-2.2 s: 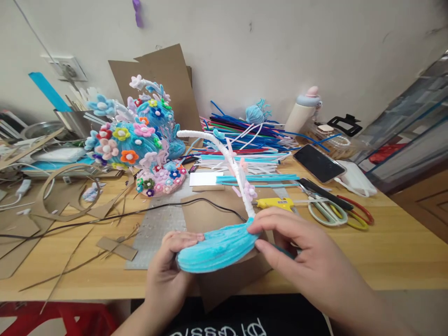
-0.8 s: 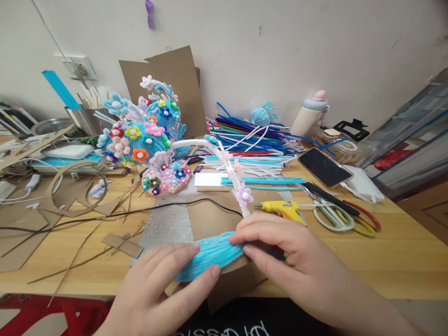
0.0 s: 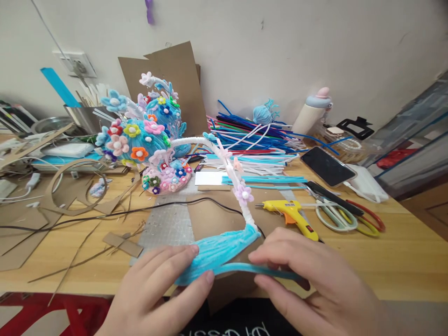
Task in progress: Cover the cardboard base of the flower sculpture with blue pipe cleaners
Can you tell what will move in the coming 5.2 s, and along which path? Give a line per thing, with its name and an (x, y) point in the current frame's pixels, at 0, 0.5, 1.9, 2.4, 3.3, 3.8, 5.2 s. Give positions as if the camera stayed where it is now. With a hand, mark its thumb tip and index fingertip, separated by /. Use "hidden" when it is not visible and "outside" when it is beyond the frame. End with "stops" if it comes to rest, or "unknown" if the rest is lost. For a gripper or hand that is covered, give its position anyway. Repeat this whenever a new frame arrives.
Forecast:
blue pipe cleaner: (242, 268) (256, 267) hidden hidden hidden hidden hidden
left hand: (187, 277)/(203, 275) (188, 280)/(211, 274) (166, 238)/(175, 215) (158, 238)/(167, 254) (189, 267)/(195, 251) (197, 265)/(219, 260) (180, 283)/(189, 292)
right hand: (265, 276)/(254, 279) (244, 259)/(230, 261) (238, 233)/(234, 239) (239, 232)/(234, 238) (236, 241)/(231, 248) (242, 244)/(235, 243) (249, 248)/(235, 258)

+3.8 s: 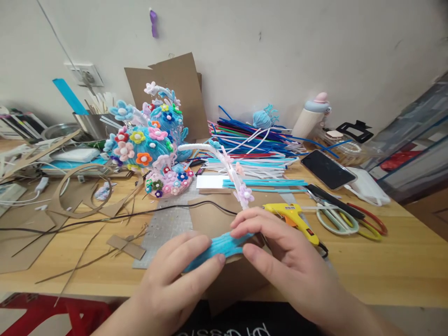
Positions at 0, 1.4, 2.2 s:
flower sculpture with blue oval base and white stem: (224, 245) (215, 247) (212, 251)
left hand: (199, 265)/(219, 261) (182, 282)/(191, 290) (160, 261)/(170, 269)
right hand: (241, 245)/(234, 244) (248, 249)/(234, 258) (249, 255)/(236, 264)

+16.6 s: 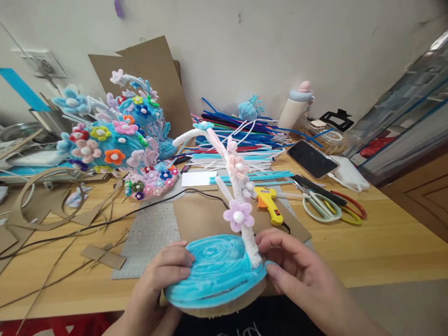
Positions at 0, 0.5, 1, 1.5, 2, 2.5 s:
left hand: (181, 286)/(190, 278) (204, 321)/(208, 296) (206, 321)/(208, 294) (196, 314)/(216, 310) (190, 316)/(206, 306) (193, 310)/(212, 311)
right hand: (262, 261)/(257, 253) (263, 263)/(257, 254) (264, 267)/(257, 255) (263, 266)/(257, 255) (264, 267)/(258, 257) (258, 273)/(250, 267)

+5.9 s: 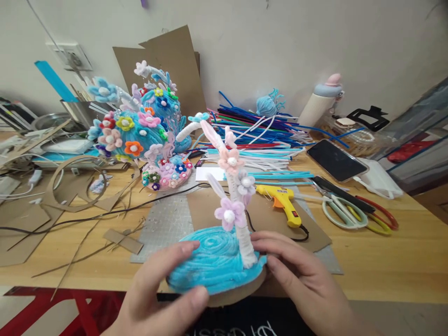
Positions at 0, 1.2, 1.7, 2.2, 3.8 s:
flower sculpture with blue oval base and white stem: (221, 260) (233, 254) (234, 253) (234, 253) (232, 258)
blue pipe cleaner: (262, 261) (293, 273) (293, 272) (293, 273) (294, 280)
left hand: (187, 279)/(206, 282) (189, 266)/(197, 254) (174, 274)/(191, 257) (163, 261)/(172, 285) unknown
right hand: (264, 257)/(248, 249) (279, 242)/(269, 235) (279, 241)/(268, 235) (279, 241)/(267, 236) (279, 247)/(268, 242)

